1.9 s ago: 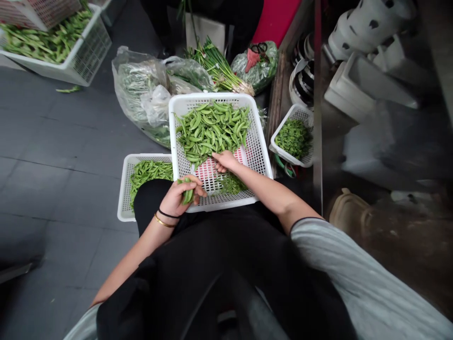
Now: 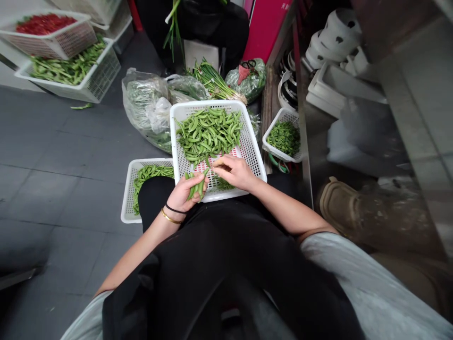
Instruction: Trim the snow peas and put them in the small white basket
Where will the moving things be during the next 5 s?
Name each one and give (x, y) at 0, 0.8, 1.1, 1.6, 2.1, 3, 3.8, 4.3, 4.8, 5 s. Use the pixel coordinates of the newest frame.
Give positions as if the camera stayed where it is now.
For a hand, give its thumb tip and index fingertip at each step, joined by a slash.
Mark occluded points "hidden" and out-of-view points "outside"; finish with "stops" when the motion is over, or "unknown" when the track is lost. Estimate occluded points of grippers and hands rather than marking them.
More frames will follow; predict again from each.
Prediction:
handful of snow peas: (194, 187) (185, 177) (180, 184) (171, 175) (193, 173) (196, 192) (186, 177) (187, 182) (197, 193) (192, 192)
left hand: (206, 176)/(207, 182) (200, 173)/(197, 174) (199, 183)/(196, 173) (177, 164)/(175, 168) (206, 172)/(201, 170) (209, 182)/(206, 187) (187, 164)/(191, 163) (199, 169)/(199, 172) (209, 192)/(210, 190) (206, 191)/(209, 187)
right hand: (216, 168)/(216, 170) (212, 177)/(212, 174) (214, 179)/(219, 184) (219, 175)/(224, 173) (209, 174)/(210, 172) (224, 169)/(222, 165) (218, 167)/(219, 163) (210, 158)/(211, 157) (221, 182)/(223, 186) (231, 163)/(231, 163)

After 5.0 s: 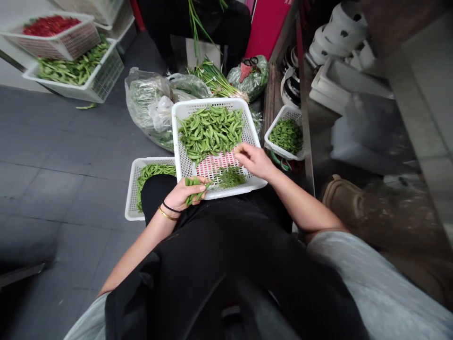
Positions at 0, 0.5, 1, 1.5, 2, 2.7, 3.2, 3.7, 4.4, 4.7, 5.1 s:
handful of snow peas: (193, 189) (190, 178) (185, 180) (185, 183) (191, 180) (193, 186) (187, 182) (177, 175) (190, 171) (198, 177) (195, 184)
snow pea pod: hidden hidden hidden (210, 147) (204, 172) (204, 181) (204, 184) (187, 169) hidden hidden hidden
left hand: (206, 188)/(210, 184) (196, 170)/(195, 172) (191, 169)/(191, 168) (199, 174)/(193, 178) (205, 175)/(202, 173) (203, 174)/(197, 178) (202, 183)/(200, 176) (183, 163)/(180, 166) (204, 170)/(201, 168) (211, 179)/(208, 176) (203, 171)/(200, 172)
right hand: (231, 160)/(231, 160) (214, 172)/(212, 181) (201, 153)/(207, 148) (210, 152)/(211, 146) (206, 175)/(211, 179) (220, 172)/(223, 178) (214, 186)/(218, 187) (218, 180)/(222, 185) (210, 175)/(210, 172) (213, 172)/(212, 171) (215, 164)/(216, 166)

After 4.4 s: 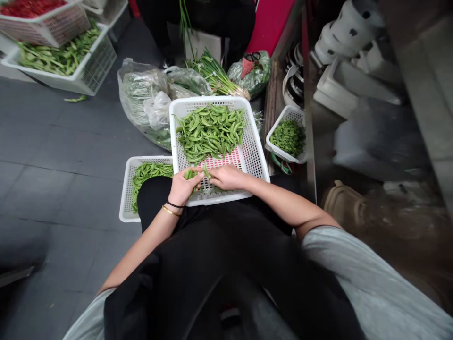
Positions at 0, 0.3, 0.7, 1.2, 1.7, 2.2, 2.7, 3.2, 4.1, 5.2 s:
handful of snow peas: (190, 176) (200, 183) (196, 191) (182, 179) (194, 183) (175, 184) (194, 184) (196, 204) (192, 195) hidden
snow pea pod: hidden hidden hidden hidden hidden hidden (206, 182) (206, 211) (207, 192) hidden
left hand: (205, 175)/(202, 173) (213, 186)/(210, 183) (206, 178)/(201, 178) (200, 176)/(195, 174) (210, 186)/(206, 185) (178, 173)/(183, 170) (206, 178)/(199, 176) (209, 197)/(210, 193) (203, 194)/(205, 187) unknown
right hand: (211, 180)/(211, 175) (215, 178)/(214, 177) (218, 170)/(218, 171) (213, 177)/(215, 179) (212, 181)/(216, 183) (203, 163)/(204, 159) (207, 185)/(211, 181) (214, 190)/(220, 195) (216, 192)/(224, 194) (215, 150)/(219, 145)

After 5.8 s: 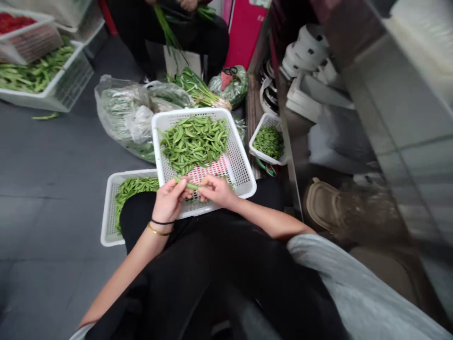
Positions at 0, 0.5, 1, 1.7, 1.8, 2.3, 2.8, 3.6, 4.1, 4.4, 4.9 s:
snow pea pod: (191, 186) (192, 206) (180, 188) (194, 193) (183, 188) (167, 185) (173, 195) (170, 195) hidden hidden hidden
handful of snow peas: hidden hidden hidden hidden hidden hidden hidden hidden hidden (165, 193) (178, 190)
left hand: (190, 184)/(192, 182) (197, 194)/(198, 194) (182, 183)/(180, 186) (201, 195)/(197, 194) (189, 188)/(186, 189) (180, 181)/(179, 188) (191, 194)/(190, 196) (182, 194)/(179, 193) (179, 190)/(176, 198) (162, 192)/(170, 189) (191, 188)/(189, 196)
right hand: (199, 188)/(202, 188) (198, 185)/(200, 187) (215, 174)/(217, 180) (195, 183)/(199, 191) (198, 184)/(202, 191) (204, 158)/(206, 160) (194, 198)/(195, 196) (198, 194)/(199, 189) (203, 189)/(208, 194) (197, 172)/(200, 163) (200, 202)/(194, 201)

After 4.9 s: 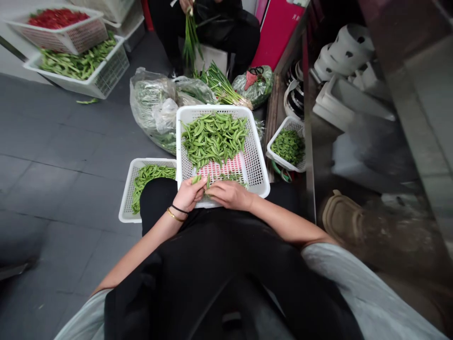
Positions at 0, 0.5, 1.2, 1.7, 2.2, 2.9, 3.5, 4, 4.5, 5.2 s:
handful of snow peas: (196, 179) (196, 187) (194, 185) (180, 182) (197, 191) (188, 186) (188, 191) (197, 200) (195, 191) (202, 205)
snow pea pod: hidden hidden hidden hidden hidden hidden (203, 184) (209, 207) (209, 197) (211, 204)
left hand: (208, 179)/(205, 186) (210, 192)/(208, 194) (209, 189)/(207, 191) (197, 182)/(194, 179) (211, 193)/(207, 192) (193, 182)/(196, 175) (203, 186)/(201, 190) (213, 202)/(208, 201) (212, 192)/(206, 192) (215, 212)/(213, 209)
right hand: (215, 194)/(209, 192) (210, 186)/(210, 184) (212, 181)/(214, 185) (233, 173)/(231, 172) (210, 184)/(216, 190) (220, 162)/(223, 162) (210, 190)/(211, 187) (215, 205)/(216, 209) (216, 202)/(217, 205) (212, 201)/(215, 206)

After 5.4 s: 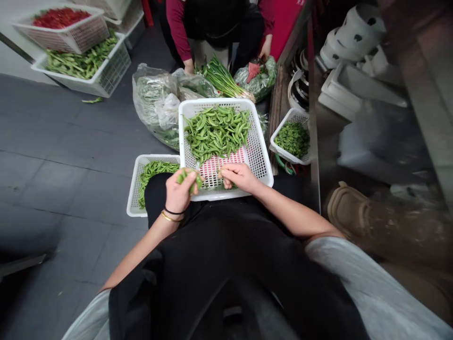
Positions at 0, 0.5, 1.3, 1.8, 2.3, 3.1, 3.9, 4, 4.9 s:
handful of snow peas: (185, 178) (187, 175) (194, 178) (204, 184) (198, 185) (199, 183) (190, 171) (192, 173) (197, 176)
snow pea pod: hidden hidden (215, 165) (210, 197) (200, 195) (203, 185) hidden hidden hidden
left hand: (195, 175)/(196, 176) (195, 173)/(198, 171) (211, 177)/(209, 179) (219, 186)/(217, 183) (212, 184)/(212, 185) (207, 170)/(209, 178) (202, 165)/(198, 170) (204, 164)/(199, 170) (210, 173)/(204, 175)
right hand: (222, 172)/(220, 180) (218, 150)/(218, 150) (218, 171)/(224, 174) (214, 207)/(217, 210) (227, 174)/(227, 165) (214, 175)/(216, 183) (220, 157)/(224, 158) (219, 158)/(223, 157) (223, 174)/(228, 176)

